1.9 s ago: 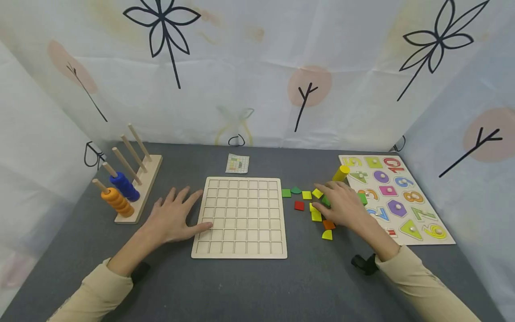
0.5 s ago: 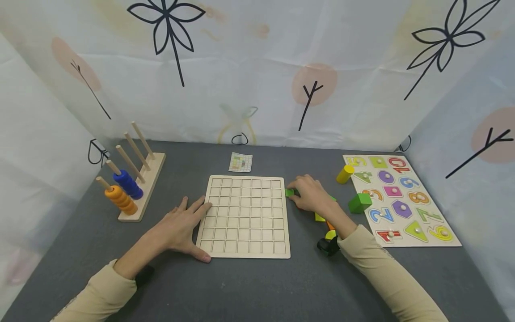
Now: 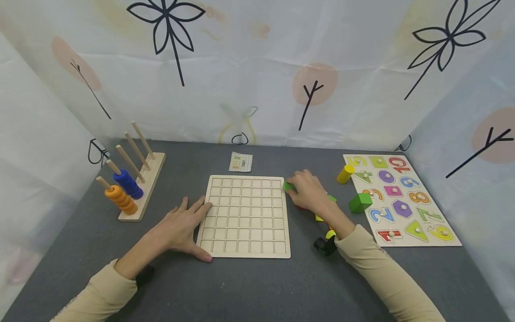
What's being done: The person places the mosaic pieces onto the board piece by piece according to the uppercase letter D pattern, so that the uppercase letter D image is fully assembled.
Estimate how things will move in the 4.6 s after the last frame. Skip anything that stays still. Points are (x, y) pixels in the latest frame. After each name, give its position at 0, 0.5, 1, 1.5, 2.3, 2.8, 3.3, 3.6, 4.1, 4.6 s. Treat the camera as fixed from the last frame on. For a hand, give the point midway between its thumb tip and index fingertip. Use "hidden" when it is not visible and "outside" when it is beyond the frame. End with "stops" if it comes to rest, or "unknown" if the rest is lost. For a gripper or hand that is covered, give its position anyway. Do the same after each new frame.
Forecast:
light green square tile: (287, 187) (265, 183) (239, 186) (222, 190) stops
right hand: (285, 188) (262, 184) (237, 190) (220, 193) (222, 194) (225, 196) (224, 196) (223, 193) (244, 191) (287, 195)

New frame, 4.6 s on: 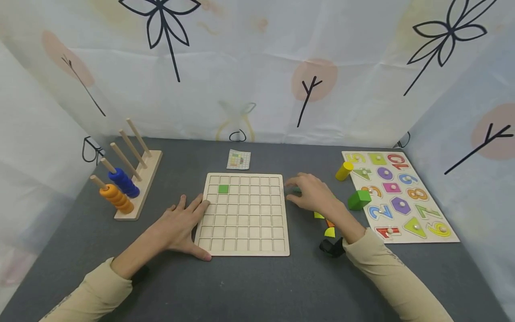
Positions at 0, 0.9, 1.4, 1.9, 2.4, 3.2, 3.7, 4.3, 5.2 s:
light green square tile: (329, 197) (329, 196) (330, 197) (329, 197) (328, 196) (300, 187) (279, 184) (253, 184) (233, 188)
right hand: (286, 193) (320, 197) (326, 203) (328, 202) (325, 198) (298, 190) (276, 187) (250, 186) (231, 189)

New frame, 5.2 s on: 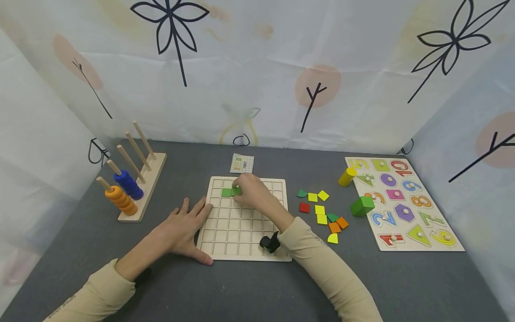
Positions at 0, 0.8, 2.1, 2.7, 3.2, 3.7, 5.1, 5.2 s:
right hand: (234, 192) (234, 193) (239, 195) (274, 195) (302, 198) (308, 199) (306, 196) (304, 196)

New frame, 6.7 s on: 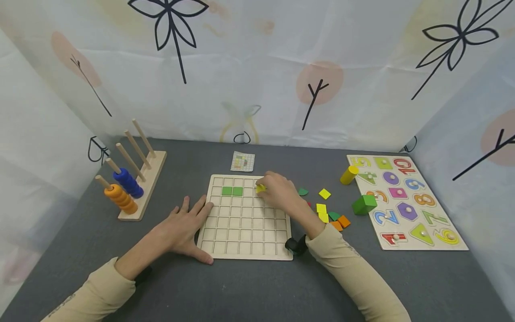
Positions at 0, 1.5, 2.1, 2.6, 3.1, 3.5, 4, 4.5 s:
yellow square tile: (261, 188) (248, 190) stops
right hand: (254, 192) (242, 194) (244, 194) (269, 189) (294, 191) (297, 192) (293, 195) (290, 194)

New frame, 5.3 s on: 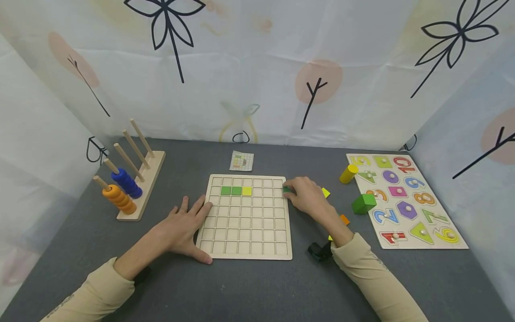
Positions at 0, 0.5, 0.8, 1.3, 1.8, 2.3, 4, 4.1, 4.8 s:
dark green quarter-circle tile: (287, 190) (278, 191) (269, 194) (258, 198) stops
right hand: (281, 193) (271, 195) (263, 198) (252, 202) (250, 204) (253, 209) (293, 204) (296, 206) (299, 206)

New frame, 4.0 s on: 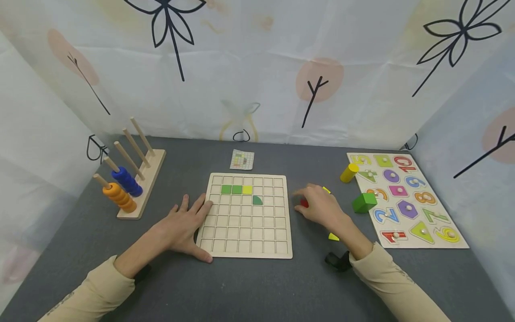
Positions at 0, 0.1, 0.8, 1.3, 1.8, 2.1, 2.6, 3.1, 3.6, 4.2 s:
red square tile: (304, 203) (304, 203) (304, 204) (301, 205) (288, 204) (278, 205) (260, 208) (257, 209) stops
right hand: (293, 203) (296, 205) (300, 205) (297, 207) (285, 209) (275, 210) (257, 212) (255, 213) (256, 214) (266, 210)

